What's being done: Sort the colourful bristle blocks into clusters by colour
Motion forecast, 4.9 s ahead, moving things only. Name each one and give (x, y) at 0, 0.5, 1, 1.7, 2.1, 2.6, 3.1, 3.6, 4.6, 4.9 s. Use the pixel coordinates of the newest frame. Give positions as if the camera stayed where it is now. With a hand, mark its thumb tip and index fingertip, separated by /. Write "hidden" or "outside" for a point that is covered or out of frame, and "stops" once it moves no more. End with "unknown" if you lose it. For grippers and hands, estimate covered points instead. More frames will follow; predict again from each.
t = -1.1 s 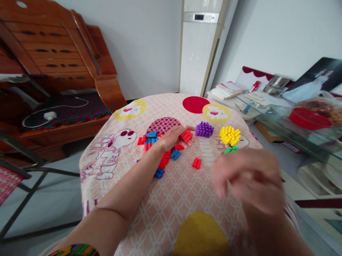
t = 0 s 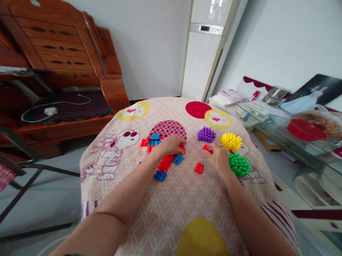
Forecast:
red bristle block: (182, 148) (198, 148) (201, 151) (204, 151) (204, 152) (208, 152) (208, 152) hidden hidden hidden
red bristle block: hidden hidden hidden hidden hidden hidden hidden (184, 151) (200, 147) (199, 146)
left hand: (183, 152)/(183, 150) (197, 151)/(200, 147) (202, 157)/(203, 149) (200, 153)/(210, 148) (200, 153)/(211, 141) (189, 143)/(197, 138) (170, 151)/(171, 148) (183, 145)/(187, 144) (199, 150)/(200, 146) (197, 149)/(200, 145)
right hand: (206, 150)/(208, 147) (206, 150)/(208, 152) (208, 150)/(209, 154) (210, 155)/(209, 156) (208, 155)/(206, 153) (209, 150)/(212, 151) (208, 149)/(212, 147) (214, 144)/(212, 150) (216, 145)/(212, 150) (210, 154)/(213, 144)

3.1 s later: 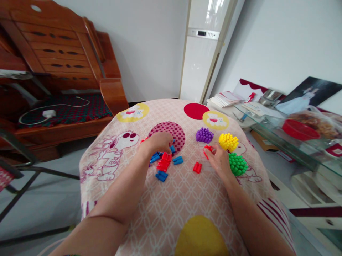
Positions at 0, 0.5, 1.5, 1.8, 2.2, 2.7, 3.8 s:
red bristle block: hidden (182, 151) (198, 147) (198, 147) (199, 146) (199, 146) (203, 148)
left hand: (169, 152)/(170, 148) (182, 145)/(186, 145) (197, 150)/(198, 147) (195, 149)/(198, 145) (194, 148)/(201, 145) (195, 147)/(199, 146) (201, 155)/(205, 147)
right hand: (206, 149)/(210, 147) (212, 144)/(210, 150) (213, 145)/(210, 150) (208, 154)/(211, 144) (211, 157)/(212, 139) (215, 154)/(211, 138) (212, 154)/(207, 146)

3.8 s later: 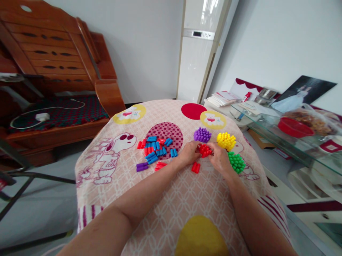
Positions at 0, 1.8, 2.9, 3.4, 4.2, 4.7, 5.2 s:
red bristle block: (160, 166) (164, 160) (193, 149) (199, 149) hidden hidden hidden
red bristle block: (142, 144) (142, 144) (142, 144) (142, 144) (143, 146) (164, 134) (197, 148)
left hand: (199, 155)/(203, 147) (162, 161)/(167, 163) (190, 147)/(193, 146) (195, 147)/(199, 143) (151, 143)/(147, 143) (164, 130)/(164, 129) (195, 150)/(197, 149)

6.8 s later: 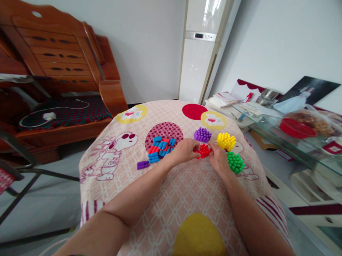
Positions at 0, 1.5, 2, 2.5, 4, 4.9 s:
red bristle block: (153, 150) (152, 150) (156, 141) (156, 141) (170, 137) (192, 142)
blue bristle block: (157, 139) (157, 139) (159, 134) (165, 134) hidden (159, 136)
left hand: (197, 154)/(197, 153) (153, 148)/(151, 144) (158, 138)/(158, 137) (165, 134)/(165, 134) (168, 135)/(173, 135) (191, 143)/(195, 138)

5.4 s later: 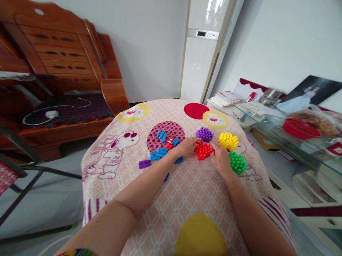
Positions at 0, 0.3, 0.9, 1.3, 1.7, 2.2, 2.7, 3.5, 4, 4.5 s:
red bristle block: (169, 141) (170, 140) (172, 139) (192, 150) (191, 148) (196, 152) hidden hidden hidden hidden
red bristle block: (169, 147) (169, 147) (169, 147) (169, 147) (169, 147) (169, 147) (169, 147) (171, 147) (174, 139) (200, 153)
left hand: (196, 145)/(203, 142) (184, 138)/(191, 132) (169, 139)/(171, 138) (188, 149)/(192, 149) (188, 148)/(191, 148) (196, 150)/(195, 150) (176, 135)/(179, 135) (172, 149)/(174, 146) (175, 135)/(174, 135) (200, 148)/(200, 147)

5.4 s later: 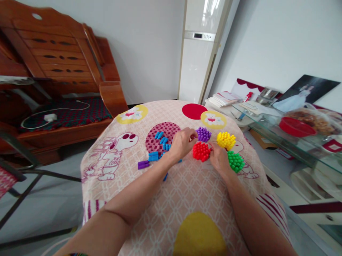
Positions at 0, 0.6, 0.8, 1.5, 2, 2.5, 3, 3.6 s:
purple bristle block: (143, 164) (141, 168) (143, 165) (198, 134) (202, 134) (199, 136) hidden hidden
left hand: (195, 139)/(197, 139) (145, 161)/(145, 157) (145, 165)/(143, 164) (197, 135)/(197, 135) (200, 139)/(201, 136) (183, 133)/(184, 132) (154, 148)/(155, 150) (154, 147)/(158, 148)
right hand: (213, 150)/(208, 144) (216, 156)/(211, 146) (217, 160)/(211, 150) (215, 161)/(207, 154) (215, 162)/(207, 154) (215, 161)/(207, 156) (213, 163)/(209, 166) (208, 173)/(201, 171)

